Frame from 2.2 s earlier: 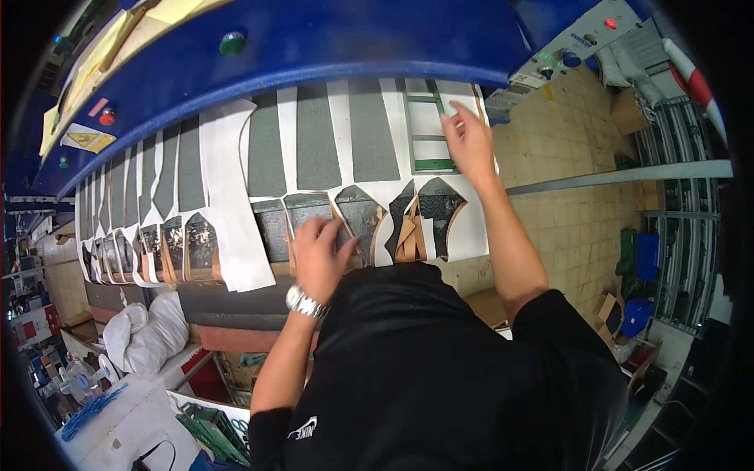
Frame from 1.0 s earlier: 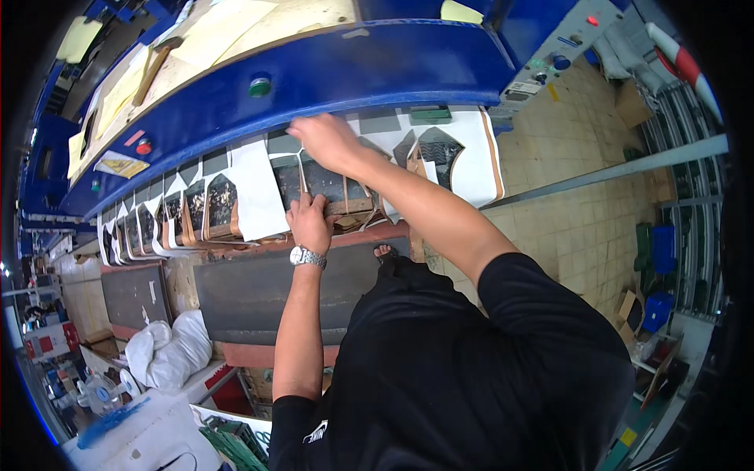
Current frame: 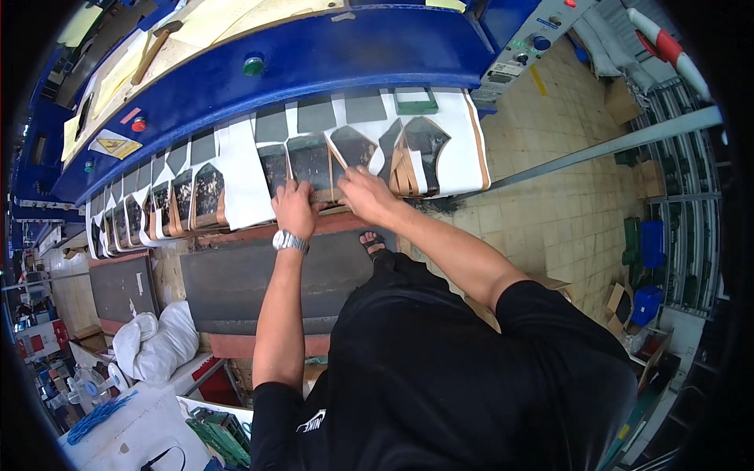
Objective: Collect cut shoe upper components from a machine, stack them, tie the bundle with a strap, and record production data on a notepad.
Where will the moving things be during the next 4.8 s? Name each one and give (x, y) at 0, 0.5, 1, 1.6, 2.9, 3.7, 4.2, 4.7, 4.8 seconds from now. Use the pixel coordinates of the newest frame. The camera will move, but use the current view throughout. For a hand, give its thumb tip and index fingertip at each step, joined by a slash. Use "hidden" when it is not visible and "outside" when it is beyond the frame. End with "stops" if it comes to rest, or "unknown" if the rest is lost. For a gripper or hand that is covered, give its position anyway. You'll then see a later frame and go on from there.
green ladder-shaped cutting die: (413, 100) (413, 100) (413, 109) (423, 93) (410, 75) (410, 75) (410, 75) hidden hidden
white sheet with cut-out holes on a sliding board: (292, 139) (197, 192) stops
stack of curved white pieces: (242, 177) (242, 177) (242, 177) (242, 177) (242, 177) (255, 190) (256, 187) (243, 180) (214, 179)
thin bunch of curved white pieces: hidden hidden (398, 95) (404, 98) (319, 232) (276, 187) (273, 184) (260, 179) (231, 168)
left hand: (319, 208)/(310, 194) (375, 158)/(381, 154) (390, 152)/(390, 151) (400, 110)/(420, 115) (296, 235)/(298, 238) (271, 249)/(273, 243) (276, 251)/(278, 252) (245, 215)/(218, 198) (238, 185)/(209, 167)
right hand: (343, 203)/(345, 191) (387, 138)/(399, 126) (399, 140)/(409, 136) (408, 113)/(420, 110) (338, 194)/(319, 192) (253, 109)/(258, 106) (256, 111)/(260, 103) (240, 114)/(240, 103) (223, 120)/(222, 108)

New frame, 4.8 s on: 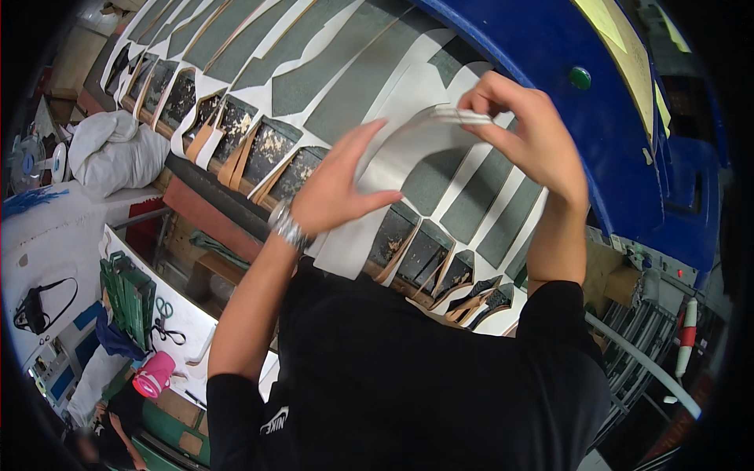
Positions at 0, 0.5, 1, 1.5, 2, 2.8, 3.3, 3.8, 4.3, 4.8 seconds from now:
stack of curved white pieces: (383, 165) (382, 178) (373, 165) (375, 163) (381, 151) (291, 337) outside (161, 469) (170, 414) (208, 369)
thin bunch of curved white pieces: (395, 147) (382, 179) (373, 166) (376, 164) hidden hidden hidden hidden hidden hidden
left hand: (389, 185)/(377, 123) (345, 260)/(345, 248) (332, 252)/(335, 248) (330, 249)/(329, 253) (311, 254)/(300, 251) (388, 320)/(360, 142) (226, 458)/(222, 441) (206, 446)/(190, 435) (209, 374)/(204, 364) (227, 342)/(232, 334)
right hand: (470, 123)/(488, 114) (460, 84)/(461, 69) (435, 73)/(434, 66) (434, 74)/(437, 61) (439, 72)/(441, 59) (367, 281)/(271, 213) unknown

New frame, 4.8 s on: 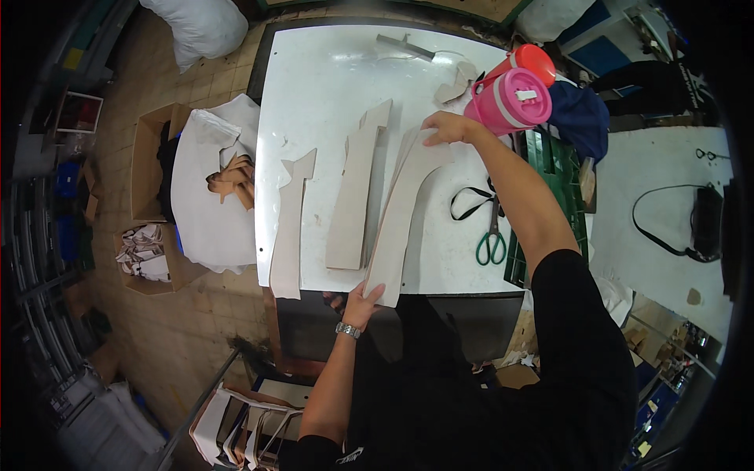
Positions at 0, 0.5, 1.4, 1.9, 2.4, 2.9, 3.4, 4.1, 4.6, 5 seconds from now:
left hand: (382, 285)/(381, 277) (383, 280)/(381, 279) (305, 307)/(305, 306) (294, 263)/(298, 260) (303, 302)/(305, 299) (344, 331)/(338, 318) (329, 255)/(311, 242) (355, 249)/(329, 223) (346, 245)/(323, 229) (349, 238)/(329, 232)
right hand: (425, 147)/(421, 137) (416, 145)/(414, 129) (467, 288)/(475, 293) (424, 367)/(419, 372) (455, 350)/(442, 359) (500, 310)/(495, 319) (439, 248)/(443, 247) (398, 210)/(407, 202) (486, 261)/(502, 252) (484, 275)/(497, 263)

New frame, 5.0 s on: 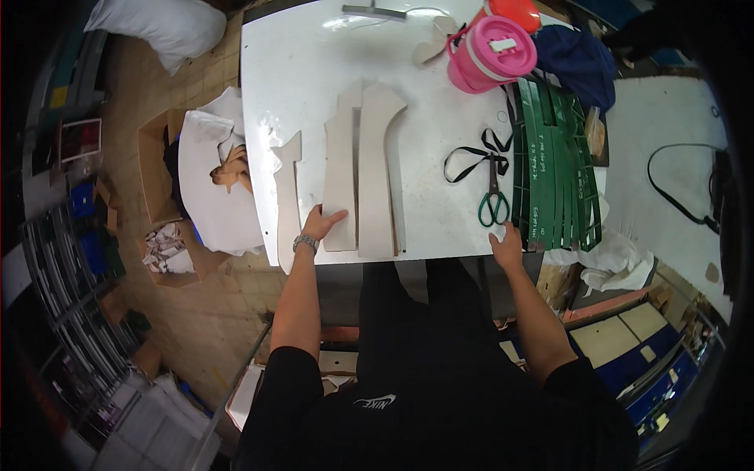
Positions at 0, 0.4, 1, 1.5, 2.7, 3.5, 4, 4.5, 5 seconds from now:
stack of notched white pieces: (342, 171) (345, 177) (330, 188) (311, 212) (371, 175) (378, 165) stops
green-handled scissors: (494, 197) (494, 197) (494, 197) (494, 197) hidden (493, 193) (481, 225) (510, 240) (470, 209)
short black strap: (463, 162) (463, 162) (463, 162) (463, 162) (463, 162) (463, 162) (465, 162) (458, 190) (451, 224)
long black strap: (495, 141) (495, 141) (495, 141) (495, 141) (495, 141) (495, 141) (495, 141) (552, 159) (584, 194)
left hand: (345, 211)/(329, 206) (352, 206)/(340, 203) (327, 212)/(332, 209) (298, 240)/(314, 239) (374, 239)/(375, 224) (366, 255)/(361, 256) (445, 157)/(439, 151) (421, 194)/(412, 192) (407, 232)/(398, 226)
right hand: (489, 235)/(503, 221) (492, 274)/(504, 265) (456, 284)/(470, 274) (337, 182)/(332, 202) (376, 87)/(378, 85) (483, 199)/(496, 191) (472, 249)/(484, 232) (494, 256)/(496, 258) (477, 186)/(442, 228)

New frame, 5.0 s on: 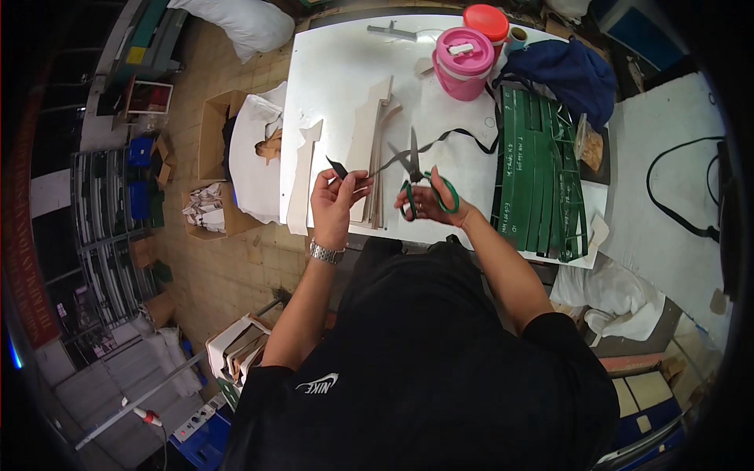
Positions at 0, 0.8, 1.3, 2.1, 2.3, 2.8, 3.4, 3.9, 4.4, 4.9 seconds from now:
green-handled scissors: (418, 179) (444, 157) (452, 152) (478, 177) (484, 188) (479, 201) stops
short black strap: (377, 171) (370, 176) (379, 168) (442, 167) (419, 192) (405, 194) (380, 196) (450, 187) (403, 132) (404, 130)
long black strap: (471, 137) (480, 133) (483, 124) (480, 109) (447, 130) stops
left hand: (348, 175)/(345, 172) (327, 197)/(324, 198) (327, 208)/(325, 208) (450, 152)/(455, 156) (452, 161)/(447, 170) (388, 196)/(389, 178) (359, 179)/(366, 173) (351, 147)/(344, 146) (373, 132)/(373, 145) (377, 132)/(376, 145)
right hand: (433, 165)/(402, 199) (452, 155)/(430, 174) (458, 150)/(442, 171) (497, 188)/(472, 201) (496, 193)/(487, 214) (462, 217)/(475, 217) (404, 217)/(397, 204) (444, 175)/(443, 176) (389, 139)/(394, 143) (392, 139)/(395, 144)

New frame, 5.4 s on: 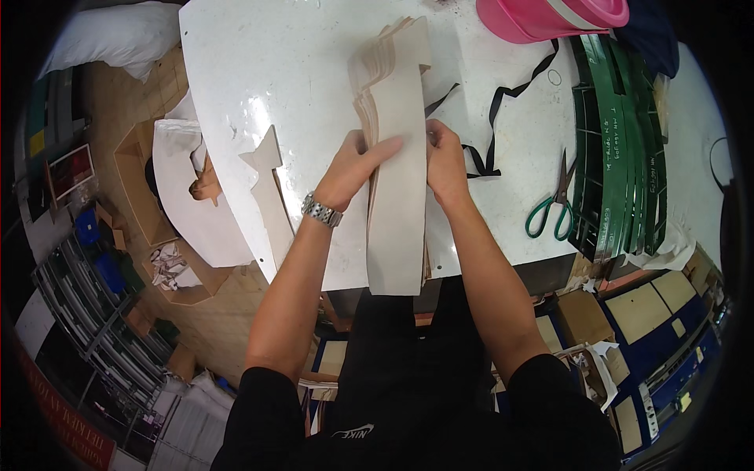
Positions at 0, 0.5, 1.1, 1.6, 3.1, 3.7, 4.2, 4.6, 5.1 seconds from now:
stack of curved white pieces: (424, 188) (410, 187) (404, 178) (411, 173) (402, 189) stops
stack of notched white pieces: (396, 162) (381, 162) (376, 158) (381, 153) (373, 171) stops
short black strap: (439, 102) (448, 101) (448, 166) (446, 162) (421, 141) (413, 137) (409, 151) (412, 137) (398, 127)
left hand: (398, 137)/(382, 139) (358, 134)/(371, 128) (357, 130)/(377, 128) (355, 129)/(375, 123) (322, 172)/(316, 170) (340, 112)/(347, 113) (397, 147)/(404, 132) (388, 141)/(400, 135) (383, 144)/(393, 125)
right hand: (414, 128)/(412, 129) (436, 132)/(438, 134) (406, 147)/(409, 156) (406, 147)/(415, 156) (480, 146)/(470, 120) (445, 132)/(416, 102) (410, 119)/(400, 99) (414, 139)/(416, 124) (401, 114)/(404, 120)

